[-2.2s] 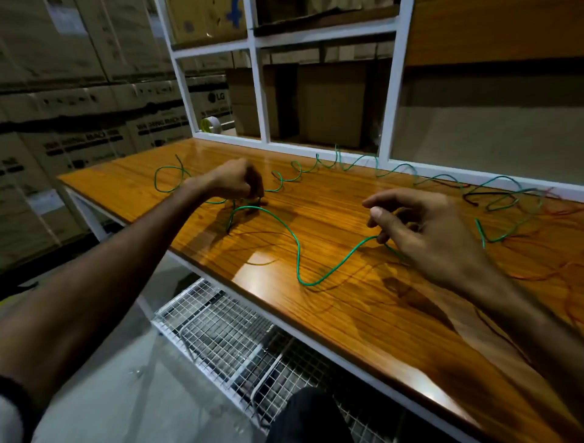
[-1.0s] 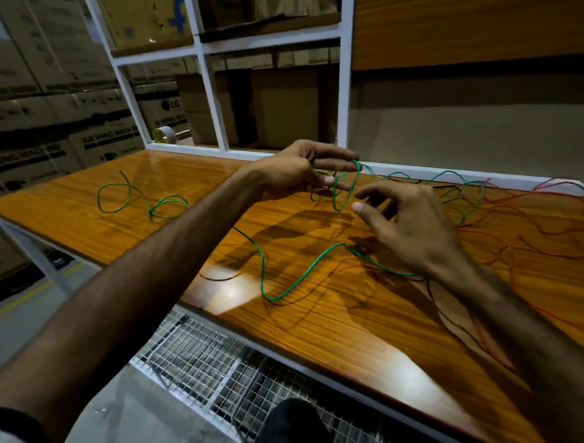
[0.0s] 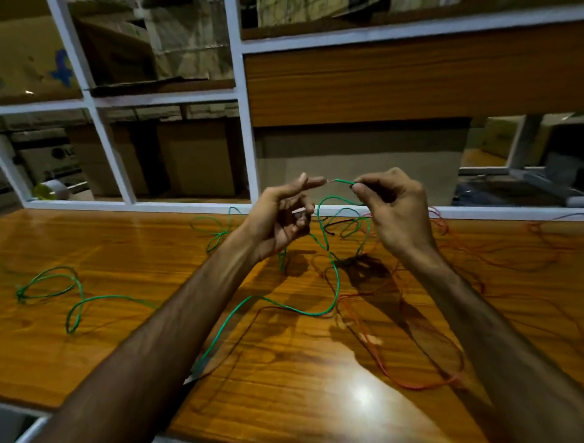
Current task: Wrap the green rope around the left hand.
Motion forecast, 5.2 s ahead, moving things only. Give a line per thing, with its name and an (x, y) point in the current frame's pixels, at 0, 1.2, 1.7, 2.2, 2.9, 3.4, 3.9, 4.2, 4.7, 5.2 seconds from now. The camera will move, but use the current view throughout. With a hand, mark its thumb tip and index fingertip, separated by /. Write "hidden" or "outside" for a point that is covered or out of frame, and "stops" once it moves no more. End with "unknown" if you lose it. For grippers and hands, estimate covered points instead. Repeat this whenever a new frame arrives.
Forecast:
green rope: (325, 239) (344, 270) (344, 269) (344, 269) (345, 275) (340, 280) (343, 261) (331, 258) (343, 253) (361, 256)
left hand: (309, 180)/(325, 186) (348, 215)/(363, 220) (340, 206)/(360, 217) (347, 219)/(368, 217) (333, 256)/(374, 232) (348, 268)/(394, 235) (329, 224)/(349, 174) (306, 219)/(306, 175) (311, 225)/(320, 190) (352, 220)/(363, 231)
right hand: (355, 186)/(353, 179) (358, 201)/(352, 202) (358, 200)/(348, 200) (349, 201)/(345, 200) (341, 207)/(338, 208) (336, 206)/(334, 204) (339, 219)/(332, 216) (325, 212)/(322, 228) (328, 206)/(331, 216) (336, 199)/(339, 202)

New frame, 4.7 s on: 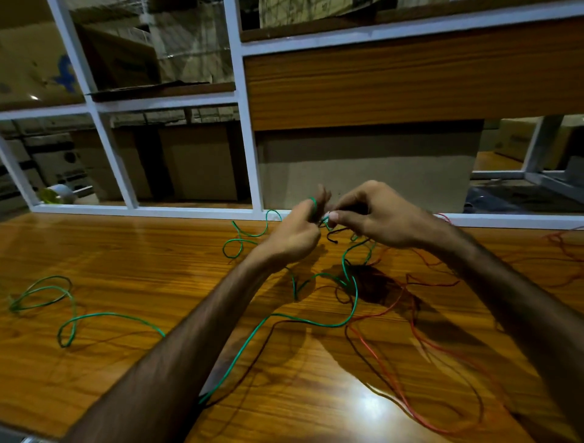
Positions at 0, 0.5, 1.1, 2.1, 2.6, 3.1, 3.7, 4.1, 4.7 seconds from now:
green rope: (344, 265) (362, 270) (326, 265) (343, 264) (367, 267) (324, 244) (295, 209) (298, 201) (326, 222)
left hand: (310, 234)/(321, 197) (353, 230)/(364, 242) (351, 259)/(383, 256) (314, 193)/(314, 171) (368, 243)/(371, 235) (337, 198)/(378, 218) (270, 171)/(297, 164) (321, 218)/(307, 170) (342, 246)/(367, 236)
right hand: (328, 215)/(330, 226) (336, 208)/(339, 211) (331, 213)/(336, 218) (327, 219)/(331, 237) (334, 220)/(338, 220) (341, 209)/(341, 219) (318, 226)/(325, 244) (319, 215)/(319, 217) (331, 198)/(335, 201)

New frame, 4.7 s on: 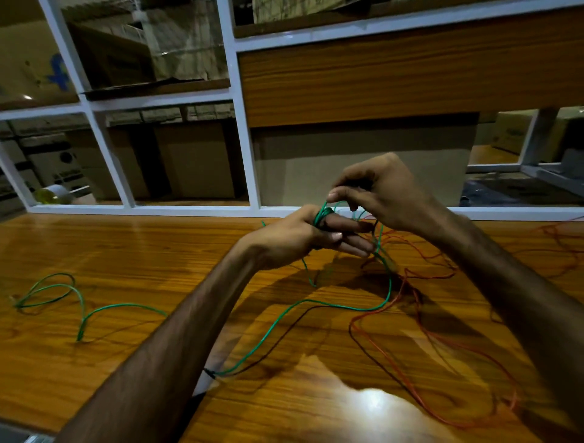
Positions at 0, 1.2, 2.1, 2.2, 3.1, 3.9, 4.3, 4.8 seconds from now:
green rope: (322, 216) (297, 211) (323, 243) (327, 252) (300, 202) (332, 238) (319, 224) (285, 196)
left hand: (338, 240)/(363, 230) (292, 163)/(313, 167) (329, 182)/(386, 250) (348, 198)/(396, 252) (284, 165)/(316, 163) (321, 174)/(380, 233) (271, 148)/(372, 191) (227, 151)/(299, 153)
right hand: (326, 192)/(330, 196) (312, 212)/(323, 224) (326, 193)/(339, 203) (325, 191)/(336, 201) (317, 224)/(324, 239) (324, 210)/(337, 206) (338, 206)/(338, 213) (319, 216)/(327, 239)

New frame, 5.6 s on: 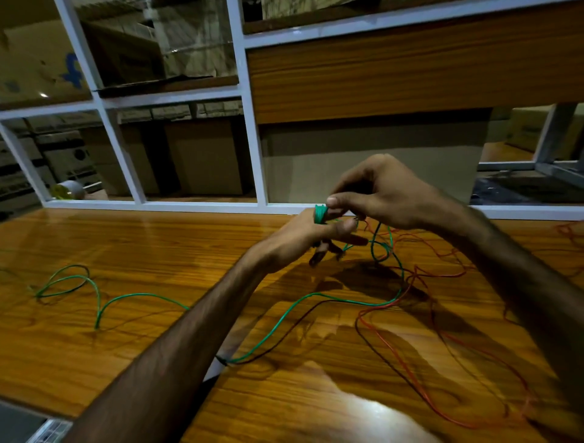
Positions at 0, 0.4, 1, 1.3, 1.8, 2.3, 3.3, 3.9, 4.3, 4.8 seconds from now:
green rope: (320, 214) (329, 223) (320, 208) (300, 205) (320, 228) (325, 238) (308, 221) (327, 239) (320, 235) (291, 190)
left hand: (358, 224)/(358, 218) (342, 265)/(382, 233) (329, 198)/(349, 160) (299, 181)/(311, 164) (320, 184)/(356, 196) (314, 171)/(376, 245) (313, 177)/(328, 194) (318, 174)/(358, 237) (308, 170)/(365, 228) (242, 144)/(316, 147)
right hand: (327, 199)/(327, 204) (332, 199)/(339, 202) (339, 222)/(332, 232) (313, 227)/(326, 244) (322, 201)/(319, 203) (330, 196)/(345, 213) (314, 212)/(320, 216) (323, 199)/(334, 210) (336, 199)/(342, 218) (316, 215)/(318, 234)

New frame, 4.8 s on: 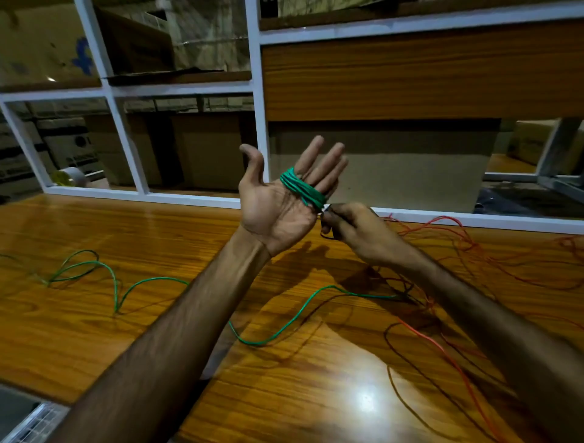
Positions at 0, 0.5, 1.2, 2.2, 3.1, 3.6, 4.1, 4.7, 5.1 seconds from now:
green rope: (303, 189) (263, 185) (300, 213) (292, 203) (256, 197) (280, 206) (290, 219) (269, 207) (267, 203)
left hand: (258, 140)/(331, 148) (291, 159)/(273, 152) (322, 223)/(338, 211) (294, 189)/(311, 169) (281, 217)/(258, 166) (282, 230)/(311, 224) (299, 219)/(326, 197) (271, 199)/(275, 175) (292, 228)/(274, 177)
right hand: (326, 215)/(327, 234) (316, 220)/(320, 234) (305, 178)/(313, 177) (319, 209)/(320, 210) (283, 210)/(287, 217) (295, 173)/(294, 174) (298, 186)/(299, 189) (284, 233)/(293, 240) (287, 216)/(289, 225)

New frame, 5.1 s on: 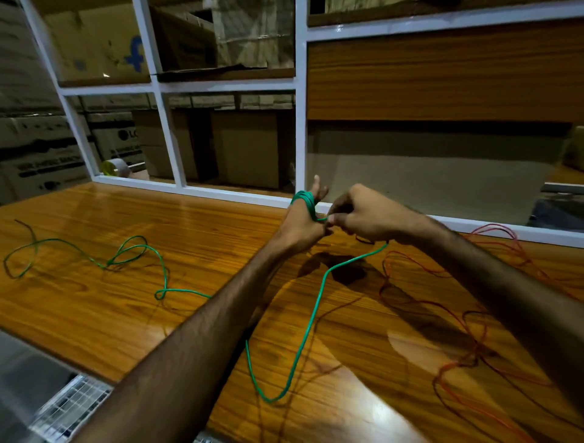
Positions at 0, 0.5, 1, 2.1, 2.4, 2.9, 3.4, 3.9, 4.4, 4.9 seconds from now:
green rope: (306, 202) (327, 217) (322, 206) (280, 189) (304, 195) (323, 210) (314, 220) (307, 201) (313, 211) (320, 233)
left hand: (329, 229)/(313, 176) (341, 233)/(352, 234) (343, 213)/(372, 212) (296, 209)/(284, 178) (329, 228)/(329, 193) (340, 232)/(360, 226) (337, 210)/(358, 198) (293, 172)/(318, 167) (322, 172)/(334, 180) (328, 178)/(346, 239)
right hand: (327, 216)/(329, 226) (322, 198)/(339, 189) (337, 175)/(345, 186) (317, 212)/(336, 209) (315, 194)/(322, 188) (318, 184)/(336, 184) (332, 208)/(323, 210) (329, 234)/(321, 236) (338, 231)/(334, 237) (341, 209)/(328, 211)

